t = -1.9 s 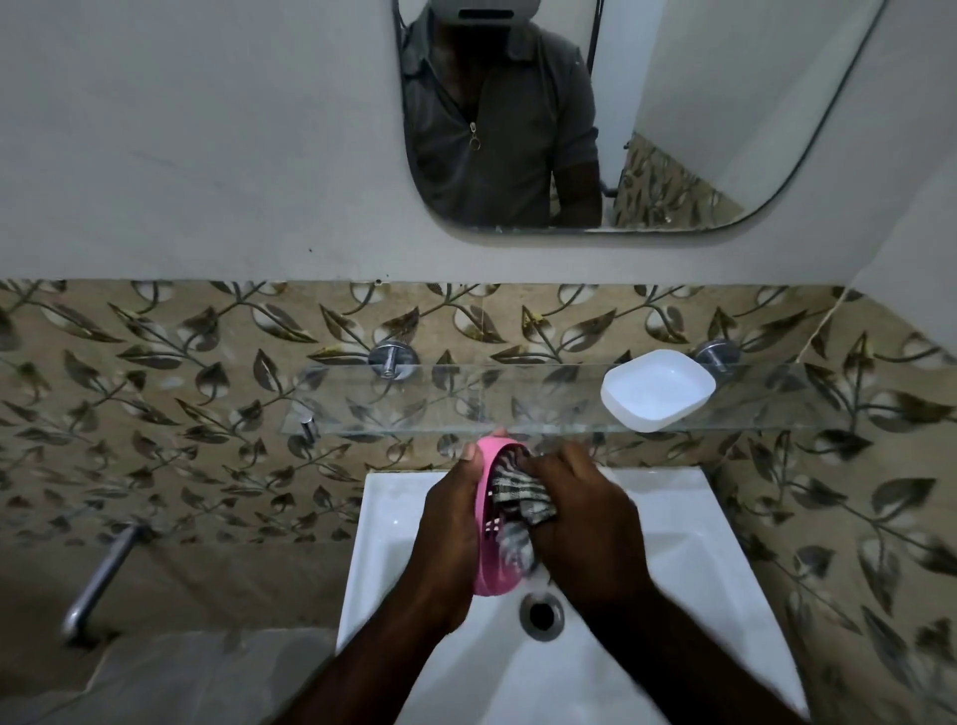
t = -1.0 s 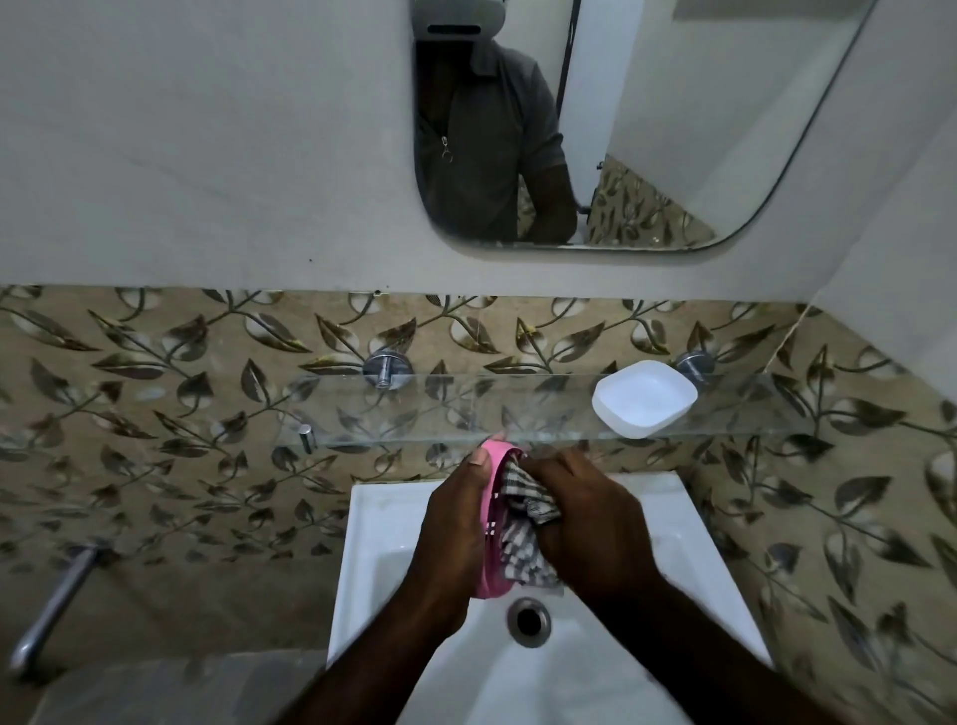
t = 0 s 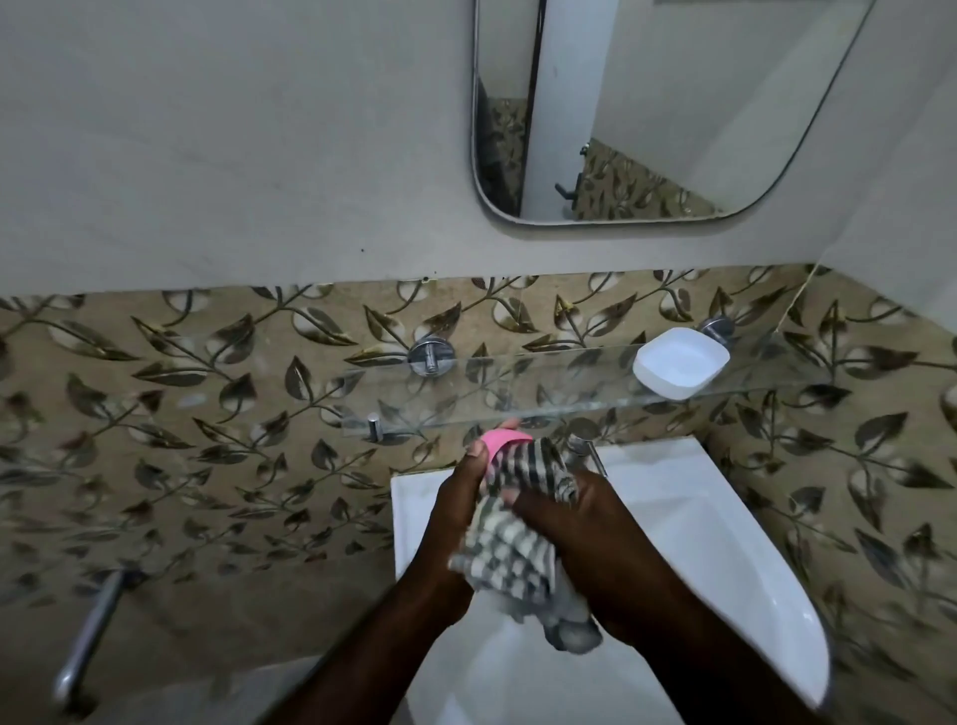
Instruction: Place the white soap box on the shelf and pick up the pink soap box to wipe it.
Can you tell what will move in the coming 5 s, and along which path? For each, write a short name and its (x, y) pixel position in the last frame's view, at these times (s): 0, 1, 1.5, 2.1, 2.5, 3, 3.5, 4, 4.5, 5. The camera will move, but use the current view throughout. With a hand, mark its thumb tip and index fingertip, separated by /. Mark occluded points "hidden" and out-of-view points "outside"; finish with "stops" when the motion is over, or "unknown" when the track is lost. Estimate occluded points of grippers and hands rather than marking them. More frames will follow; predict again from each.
pink soap box base: (502, 456) (529, 482) (508, 479) (494, 522) (493, 503) (489, 516) (480, 515) (466, 517) (464, 514) (459, 502)
striped towel: (520, 538) (579, 541) (570, 552) (580, 545) (604, 503) (498, 502) (499, 509) (459, 535) (463, 532) (478, 491)
left hand: (484, 455)/(528, 470) (544, 497)/(545, 414) (526, 532)/(483, 440) (445, 468)/(518, 485) (448, 461)/(520, 463) (469, 453)/(520, 447) (461, 455)/(519, 469) (443, 460)/(499, 483) (444, 454)/(501, 476) (450, 443)/(504, 449)
right hand: (506, 485)/(498, 488) (546, 464)/(514, 463) (540, 485)/(535, 492) (542, 481)/(543, 487) (593, 444)/(586, 447) (519, 531)/(478, 466) (505, 513)/(483, 470) (463, 546)/(444, 506) (473, 531)/(444, 502) (473, 471)/(453, 437)

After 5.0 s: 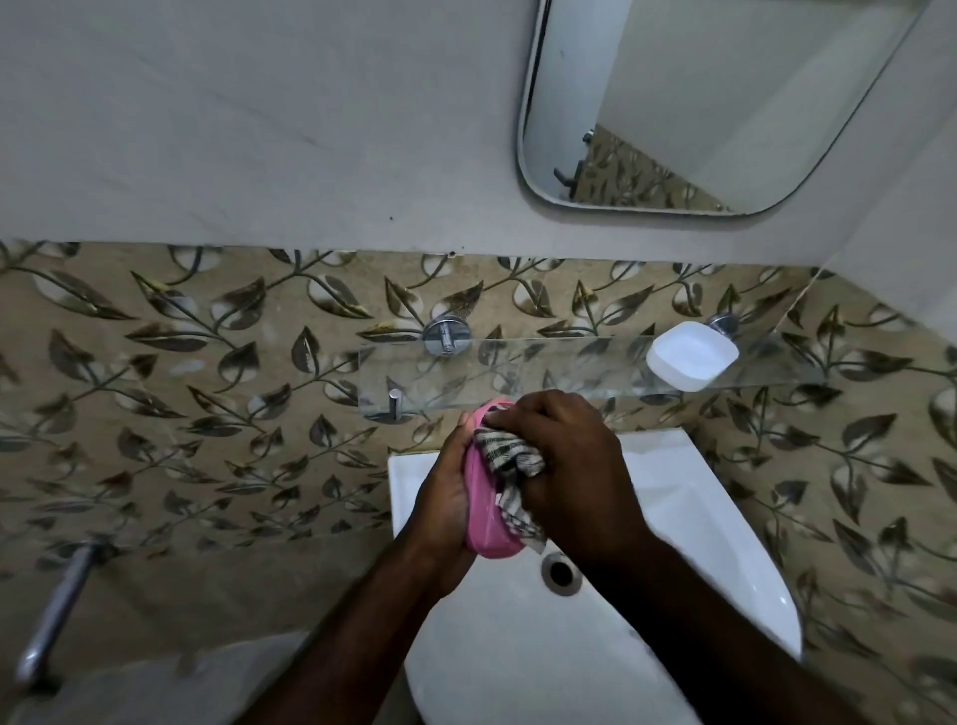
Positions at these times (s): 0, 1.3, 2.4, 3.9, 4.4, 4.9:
pink soap box base: (484, 484) (458, 446) (509, 426) (566, 435) (576, 451) (570, 453)
striped towel: (511, 474) (477, 602) (530, 566) (613, 534) (631, 543) (629, 554)
left hand: (478, 425)/(530, 433) (416, 396)/(454, 378) (456, 386)/(524, 397) (571, 424)/(567, 395) (594, 445)/(557, 394) (593, 445)/(550, 401)
right hand: (506, 453)/(487, 418) (461, 548)/(439, 527) (522, 531)/(499, 507) (595, 501)/(578, 478) (623, 522)/(584, 490) (606, 506)/(586, 498)

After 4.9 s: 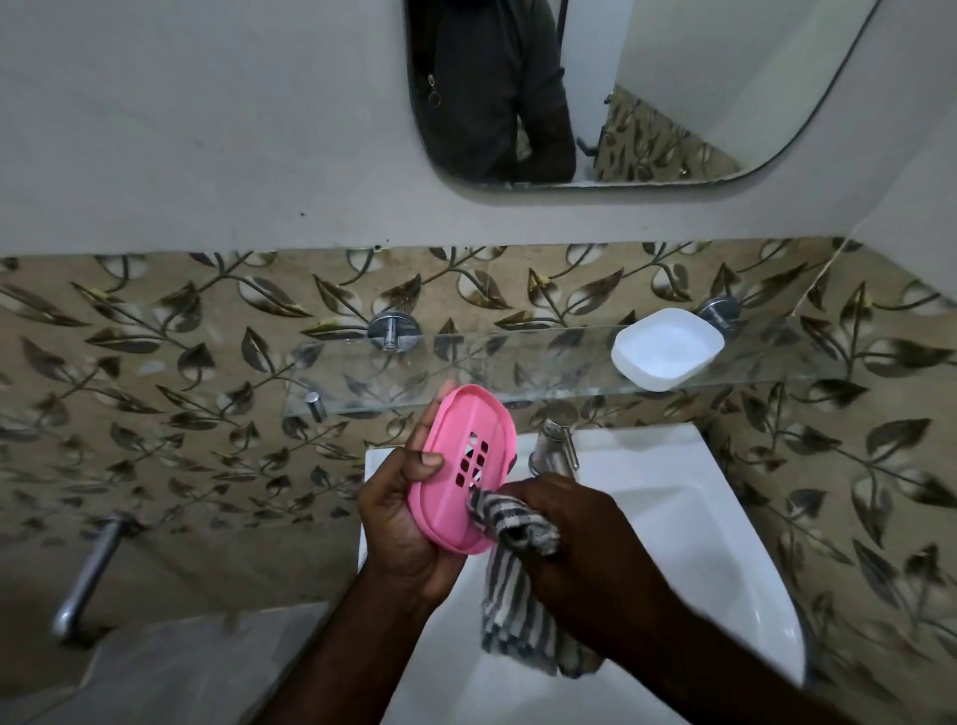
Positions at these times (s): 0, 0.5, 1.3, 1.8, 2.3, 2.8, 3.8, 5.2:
pink soap box base: (465, 468) (478, 471) (489, 479) (490, 486) (482, 486) (481, 476) (472, 456) (484, 451)
striped towel: (520, 583) (544, 521) (552, 518) (551, 501) (540, 493) (554, 515) (508, 494) (501, 541)
left hand: (455, 466)/(472, 406) (473, 474)/(494, 410) (484, 488)/(505, 406) (484, 490)/(509, 417) (469, 452)/(511, 428) (458, 443)/(505, 427) (464, 443)/(504, 411) (459, 433)/(509, 416)
right hand: (504, 527)/(483, 518) (533, 464)/(521, 457) (530, 457)/(537, 462) (538, 452)/(535, 458) (522, 443)/(502, 419) (507, 472)/(509, 446) (504, 487)/(487, 445) (514, 565)/(470, 544)

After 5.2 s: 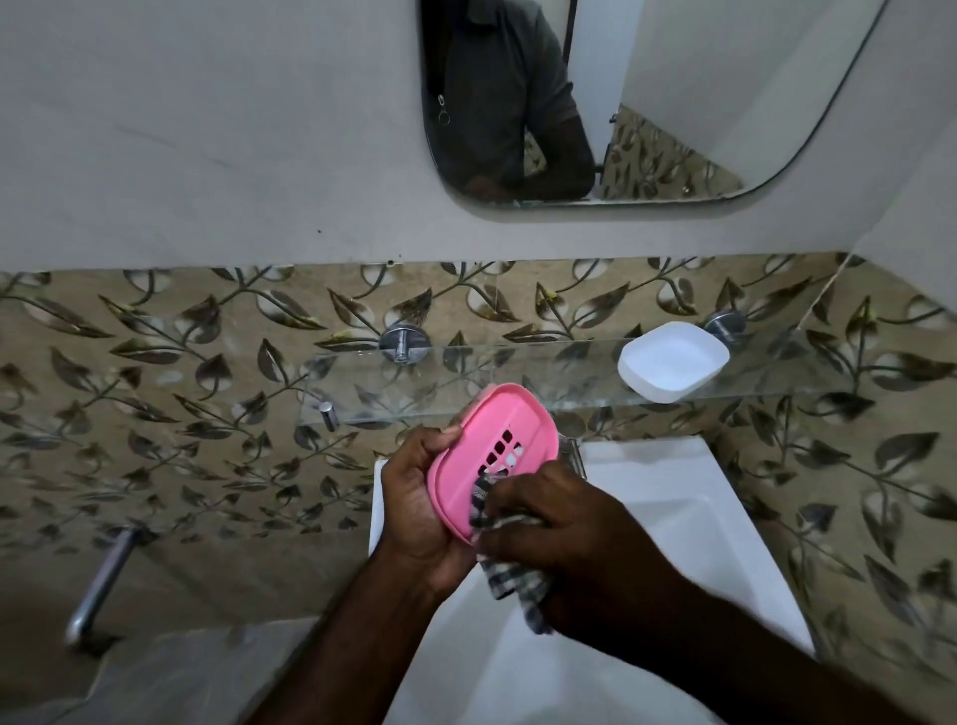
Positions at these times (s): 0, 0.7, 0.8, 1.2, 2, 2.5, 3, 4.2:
pink soap box base: (492, 459) (491, 469) (490, 465) (487, 490) (484, 488) (480, 489) (474, 477) (451, 488)
striped towel: (508, 549) (555, 490) (554, 477) (517, 496) (509, 476) (518, 539) (494, 491) (423, 497)
left hand: (468, 441)/(517, 426) (482, 455)/(505, 417) (483, 456)/(502, 403) (478, 452)/(505, 420) (485, 455)/(507, 403) (467, 471)/(477, 408) (477, 478)/(493, 402) (445, 444)/(470, 418)
right hand: (521, 573)/(479, 551) (532, 445)/(524, 423) (536, 427)/(528, 404) (487, 458)/(485, 438) (539, 470)/(501, 433) (518, 473)/(529, 479) (528, 417)/(513, 421) (506, 462)/(490, 430)

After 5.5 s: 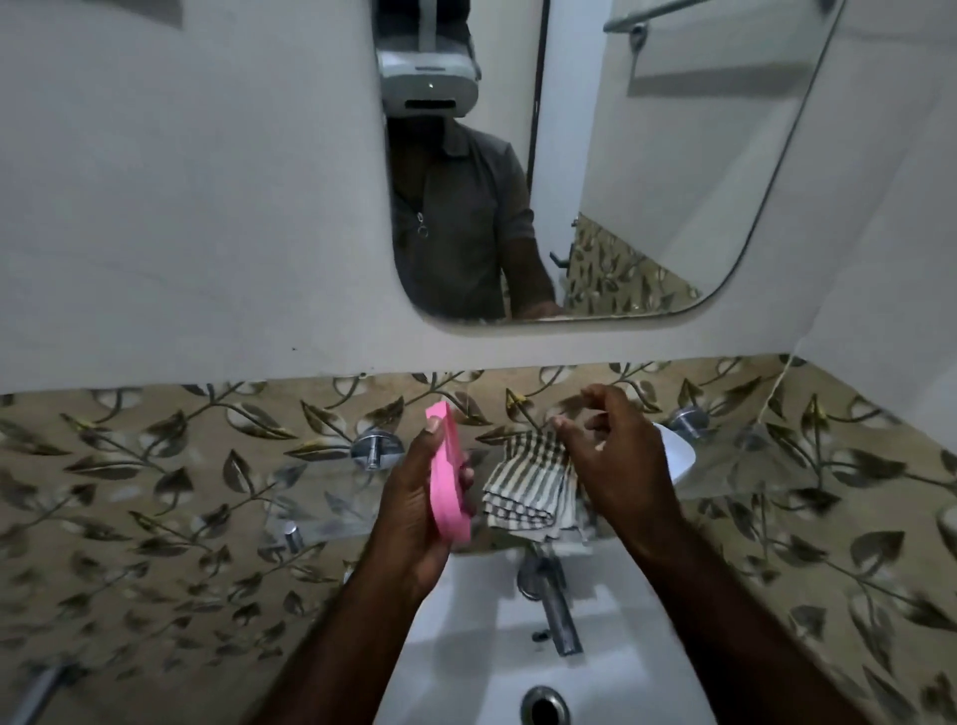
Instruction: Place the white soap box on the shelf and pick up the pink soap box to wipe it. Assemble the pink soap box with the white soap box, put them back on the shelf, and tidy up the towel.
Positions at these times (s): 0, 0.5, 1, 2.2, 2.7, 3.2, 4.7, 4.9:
pink soap box base: (449, 474) (469, 464) (469, 464) (557, 534) (545, 486) hidden (458, 525) (431, 525)
white soap box lid: (671, 454) (645, 455) (659, 451) (594, 552) (568, 548) (490, 512) (437, 467) (434, 470)
striped towel: (532, 483) (552, 472) (552, 472) (552, 472) (552, 472) (552, 472) (526, 485) (549, 476)
left hand: (448, 431)/(469, 436) (469, 458)/(458, 443) (463, 448)/(454, 427) (571, 505)/(593, 494) (548, 508)/(567, 496) (456, 483)/(501, 474) (445, 451)/(453, 464) (536, 474)/(540, 489)
right hand: (554, 420)/(575, 393) (595, 494)/(603, 455) (631, 478)/(632, 474) (641, 419)/(596, 451) (589, 465)/(566, 436) (446, 582)/(485, 433) (539, 448)/(571, 427) (533, 476)/(565, 439)

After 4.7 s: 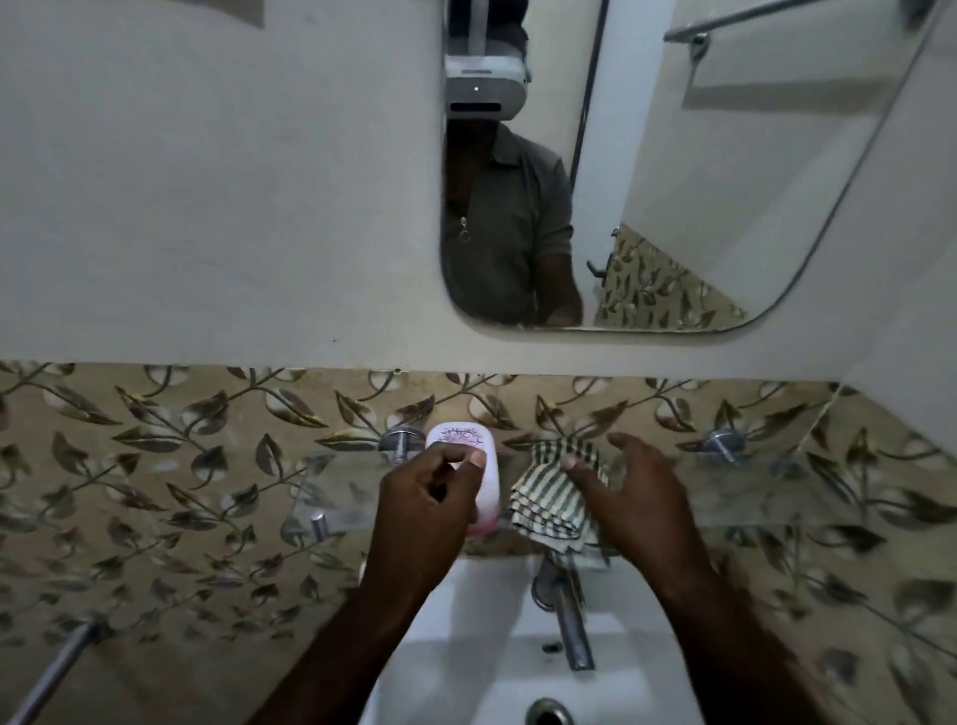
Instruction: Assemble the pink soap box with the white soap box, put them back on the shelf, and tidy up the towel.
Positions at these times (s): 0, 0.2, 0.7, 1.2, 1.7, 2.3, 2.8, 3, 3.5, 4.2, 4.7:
pink soap box base: (481, 529) (455, 527) stops
striped towel: (555, 496) (582, 490) (657, 554) (674, 615) (644, 680) (564, 689) outside (504, 716) outside (644, 724) (644, 724)
left hand: (474, 453)/(482, 468) (567, 486)/(569, 501) (625, 512)/(606, 497) (645, 576)/(662, 561) (638, 614)/(649, 558) (584, 562)/(610, 605) (562, 663)/(577, 642) (542, 603)/(560, 604) (553, 655)/(593, 646) (664, 630)/(679, 650) (657, 616)/(666, 643)
right hand: (568, 460)/(602, 440) (560, 487)/(595, 453) (628, 550)/(642, 473) (649, 587)/(677, 571) (638, 627)/(630, 596) (615, 636)/(611, 636) (565, 632)/(578, 614) (594, 623)/(591, 616) (630, 686)/(638, 693) (669, 619)/(680, 610) (681, 625)/(650, 603)

